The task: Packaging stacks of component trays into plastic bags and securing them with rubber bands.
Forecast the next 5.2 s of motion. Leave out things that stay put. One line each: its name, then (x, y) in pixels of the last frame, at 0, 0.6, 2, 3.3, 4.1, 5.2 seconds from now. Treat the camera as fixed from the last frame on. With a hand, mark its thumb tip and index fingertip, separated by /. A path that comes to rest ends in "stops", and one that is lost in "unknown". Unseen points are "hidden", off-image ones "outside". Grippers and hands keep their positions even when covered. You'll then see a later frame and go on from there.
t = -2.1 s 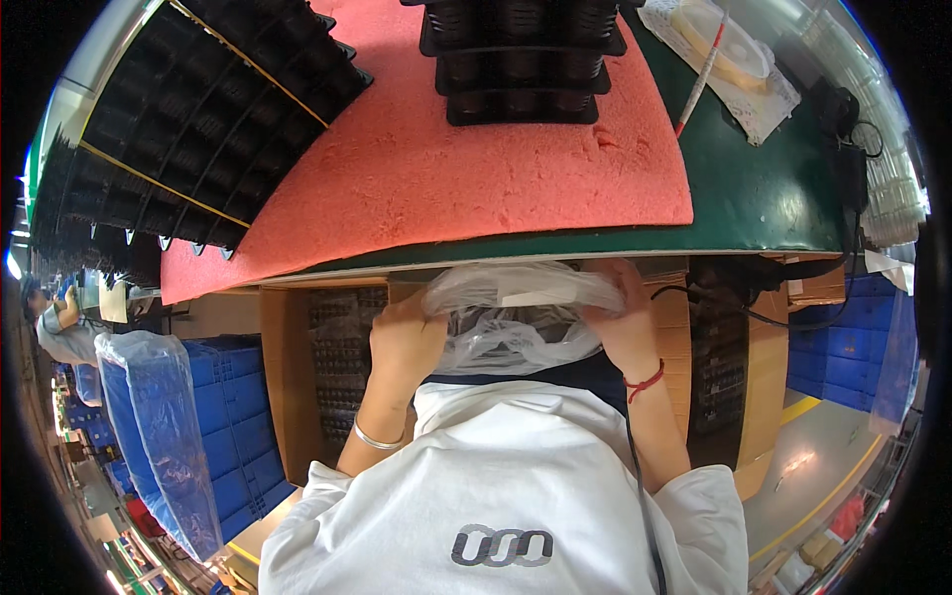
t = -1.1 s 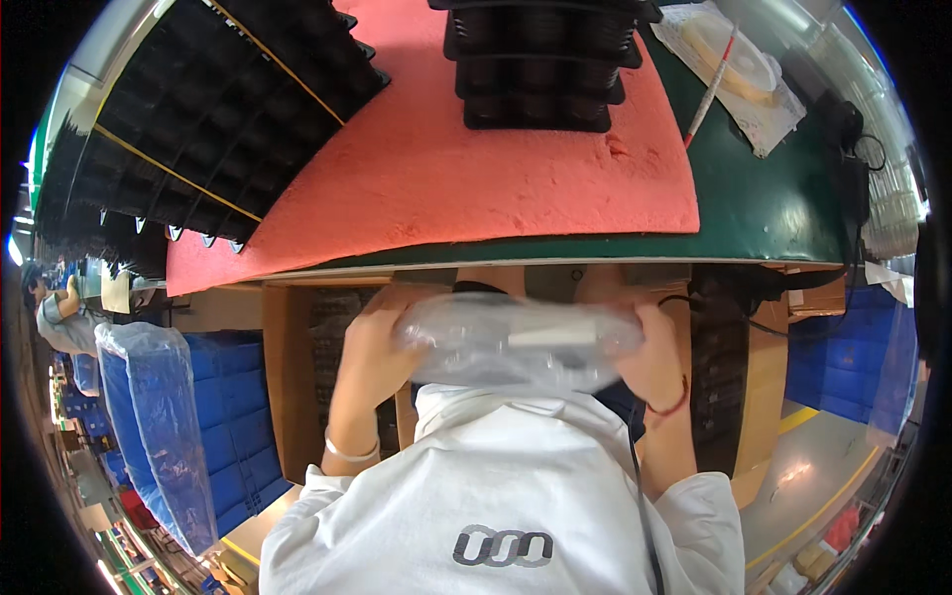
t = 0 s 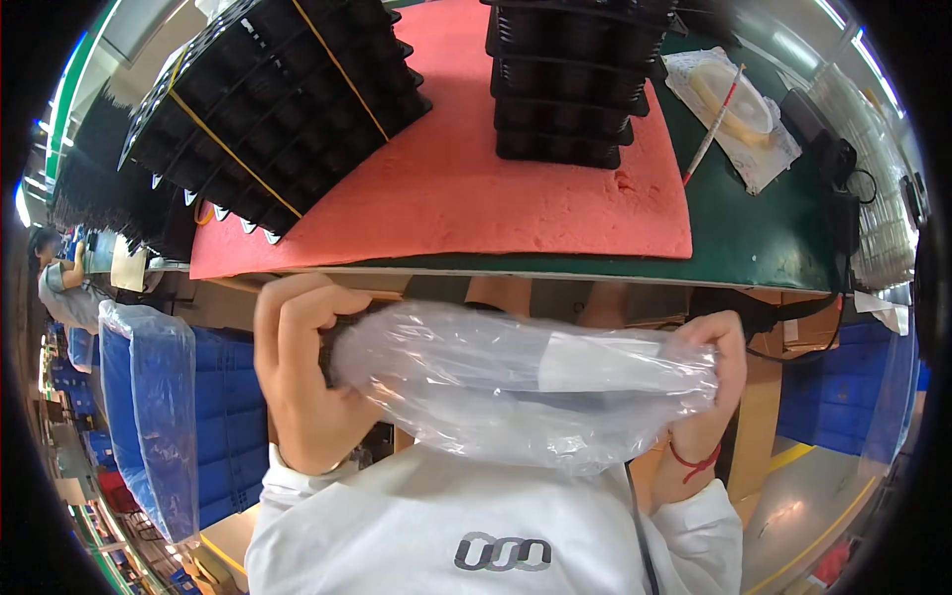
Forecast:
clear plastic bag: (524, 384) (567, 302) (557, 217) (516, 227) (556, 185) (455, 213)
left hand: (403, 351)/(347, 298) (377, 256)/(338, 216) (540, 301)/(555, 237) (433, 242)/(420, 212) (459, 230)/(483, 182) (167, 186)/(171, 163)
right hand: (679, 350)/(694, 346) (742, 306)/(759, 282) (625, 286)/(625, 264) (611, 273)/(619, 215) (640, 213)/(636, 182) outside

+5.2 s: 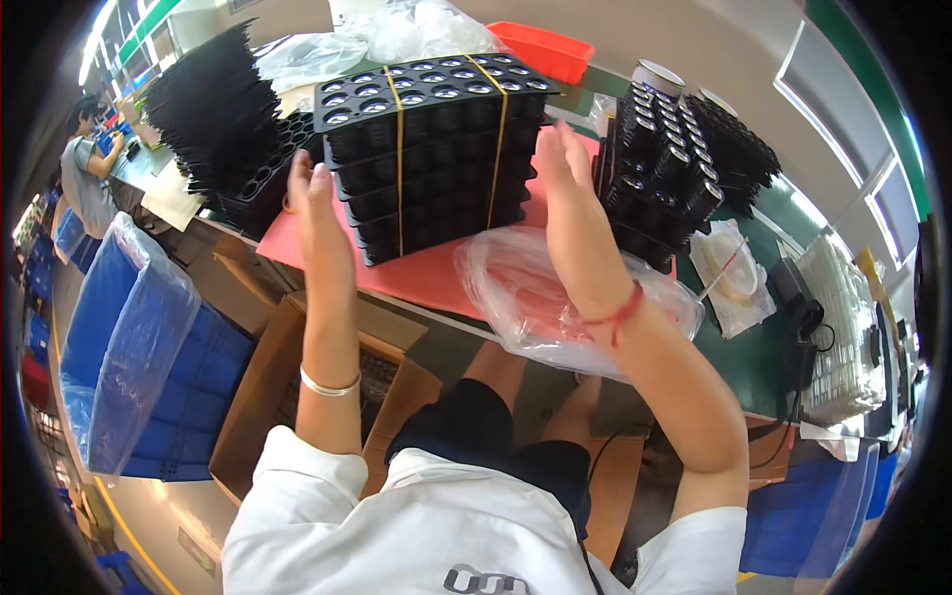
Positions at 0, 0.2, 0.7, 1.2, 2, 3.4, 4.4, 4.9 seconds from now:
clear plastic bag: (538, 297) (538, 297) (538, 297) (538, 297) (538, 297) (511, 318) (515, 301) (473, 316)
rubber-banded stack of black component trays: (434, 156) (443, 157) (443, 153) (394, 121) (674, 287) (676, 302) (659, 291) (632, 276)
left hand: (309, 163)/(306, 143) (321, 152)/(363, 130) (325, 148)/(363, 131) (200, 108)/(239, 111) (544, 247)/(578, 202) (534, 240)/(520, 229) (520, 361)/(504, 337) (475, 334)/(456, 292)
right hand: (554, 134)/(556, 124) (569, 99)/(544, 108) (564, 94)/(519, 85) (624, 49)/(576, 66) (807, 387)/(775, 342) (802, 415)/(798, 366) (794, 387)/(769, 348) (768, 372)/(760, 338)

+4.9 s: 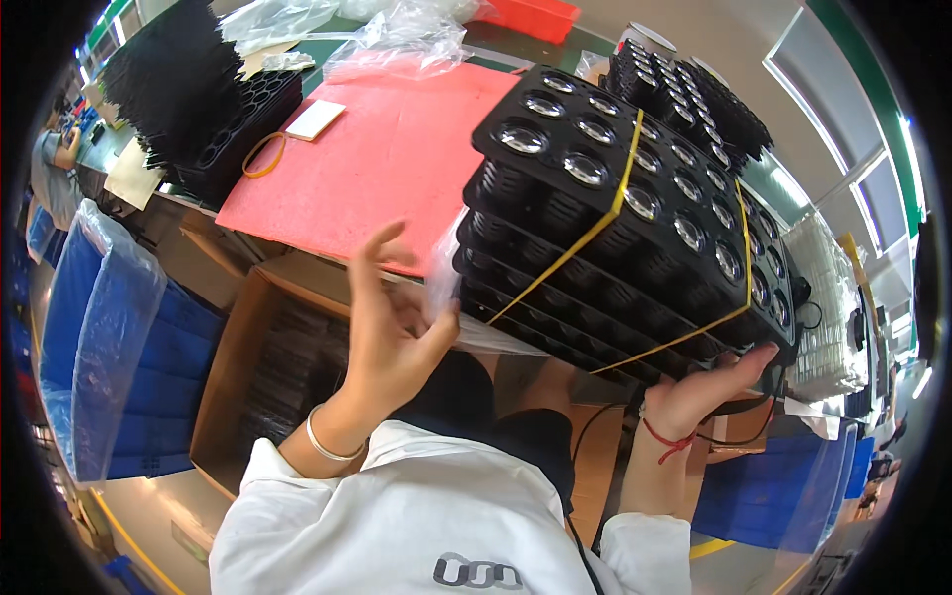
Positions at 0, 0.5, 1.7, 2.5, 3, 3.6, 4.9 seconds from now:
clear plastic bag: (446, 283) (521, 352) (512, 329) (646, 378) (635, 376) (614, 364) (596, 362)
rubber-banded stack of black component trays: (617, 238) (586, 216) (613, 224) (662, 255) (665, 248) (666, 244) (665, 257)
left hand: (450, 303)/(427, 257) (476, 359)/(484, 347) (619, 396)/(640, 381) (691, 383)/(779, 275) (647, 298)/(664, 123) (614, 299)/(668, 126) (628, 294)/(664, 128)
right hand: (764, 347)/(751, 310) (773, 274)/(755, 215) (765, 313)/(738, 224) (728, 334)/(732, 241) (640, 388)/(724, 307) (630, 381)/(651, 367) (678, 373)/(681, 352)

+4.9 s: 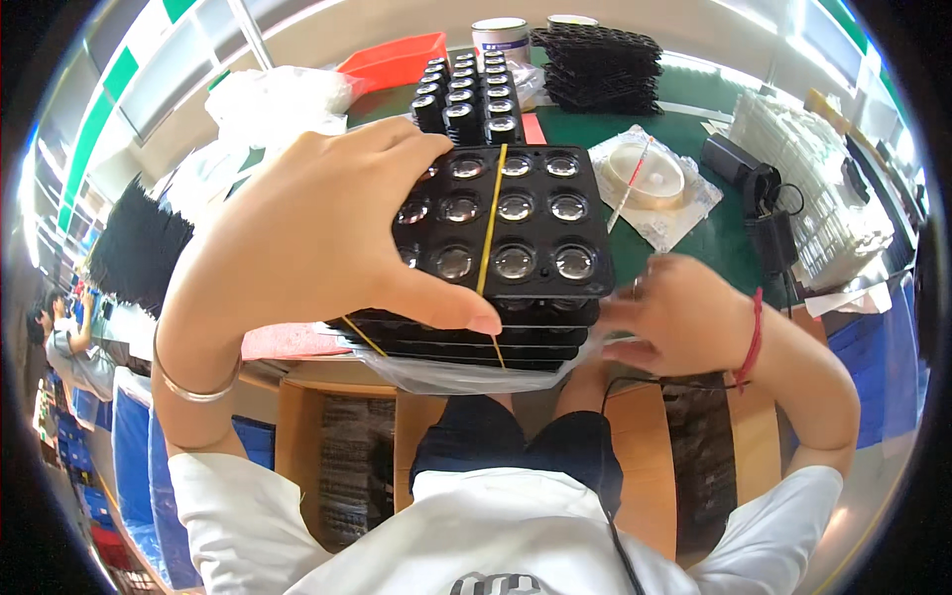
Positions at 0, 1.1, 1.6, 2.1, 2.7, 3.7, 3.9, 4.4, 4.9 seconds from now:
clear plastic bag: (476, 376) (461, 365) (462, 360) (469, 358) (464, 360) (461, 362) (500, 363) (468, 359) (451, 356)
rubber-banded stack of black component trays: (476, 260) (468, 257) (468, 255) (473, 256) (477, 257) (477, 270) (482, 212) (437, 248) (437, 250)
left hand: (442, 314)/(424, 147) (483, 306)/(413, 165) (500, 315)/(413, 185) (492, 307)/(420, 173) (506, 301)/(410, 194) (528, 311)/(458, 180) (370, 274)/(279, 228) (371, 290)/(387, 301) (343, 286)/(361, 302)
right hand: (618, 346)/(612, 324) (640, 240)/(638, 230) (625, 322)/(636, 309) (636, 186)/(636, 183) (645, 314)/(650, 303) (564, 326)/(501, 102) (564, 341)/(526, 91) (553, 336)/(519, 105) (559, 337)/(525, 104)

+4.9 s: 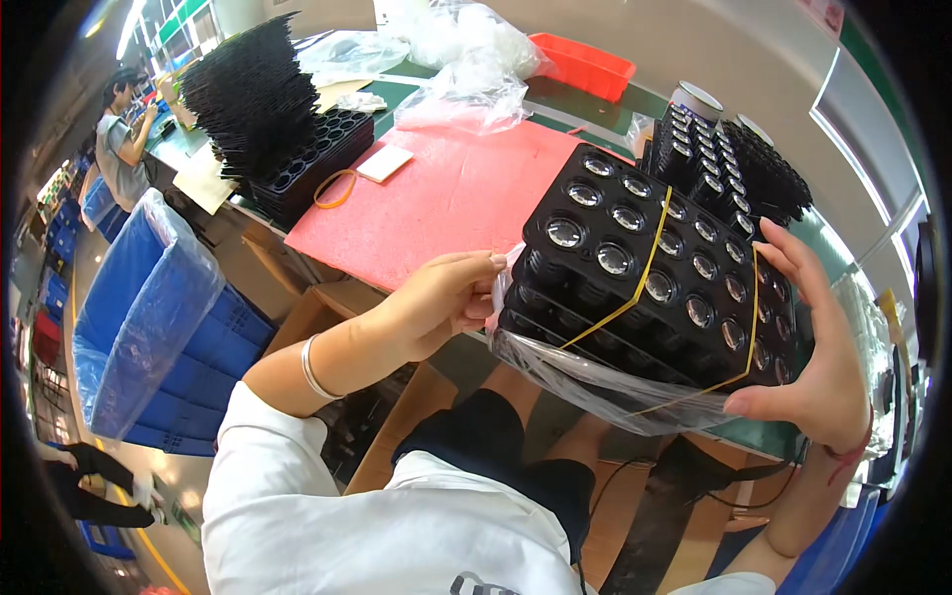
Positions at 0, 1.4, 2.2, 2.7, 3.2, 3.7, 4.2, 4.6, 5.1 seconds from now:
clear plastic bag: (602, 387) (598, 387) (591, 372) (599, 372) (604, 378) (602, 362) (601, 356) (603, 361) (610, 371)
left hand: (497, 255)/(506, 281) (484, 315)/(483, 309) (512, 250)/(520, 210) (531, 183)/(517, 185) (463, 275)/(426, 272) (526, 147)/(502, 170) (522, 206)/(537, 175) (564, 123)/(537, 135) (514, 174)/(467, 193)
right hand: (722, 418)/(769, 222) (728, 402)/(773, 221) (733, 398)/(769, 220) (727, 401)/(768, 223) (725, 398)/(764, 219) (720, 400)/(761, 229) (721, 395)/(760, 231) (719, 400)/(761, 234) (714, 400)/(760, 236)

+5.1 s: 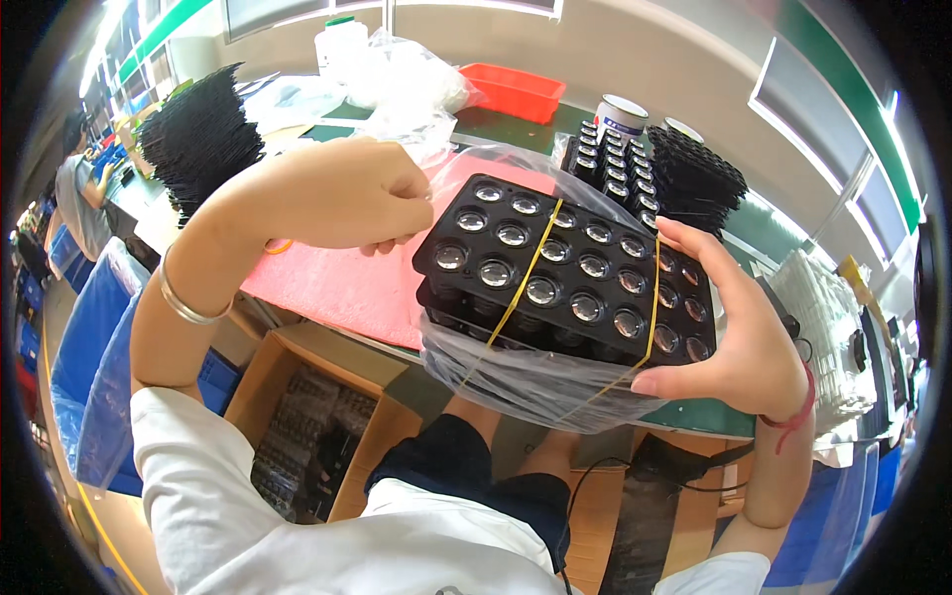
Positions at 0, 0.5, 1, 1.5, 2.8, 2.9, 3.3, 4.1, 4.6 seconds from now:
clear plastic bag: (528, 372) (538, 360) (547, 362) (409, 302) (388, 258) (391, 260) (393, 252) (380, 241) (385, 223)
rubber-banded stack of black component trays: (558, 295) (564, 293) (570, 298) (422, 230) (390, 228) stops
left hand: (426, 207)/(389, 228) (428, 372)/(445, 149) (498, 317)/(480, 192) (309, 242)/(324, 117) (296, 118)/(273, 135) (312, 115)/(297, 120) (322, 97)/(305, 105) (281, 120)/(249, 161) (274, 65)/(251, 103)
right hand: (640, 388)/(669, 229) (640, 382)/(704, 219) (687, 394)/(677, 344) (542, 319)/(540, 295) (543, 172)/(563, 187) (543, 166)/(563, 180) (560, 155)/(573, 163) (545, 190)/(537, 149) (574, 118)/(556, 104)

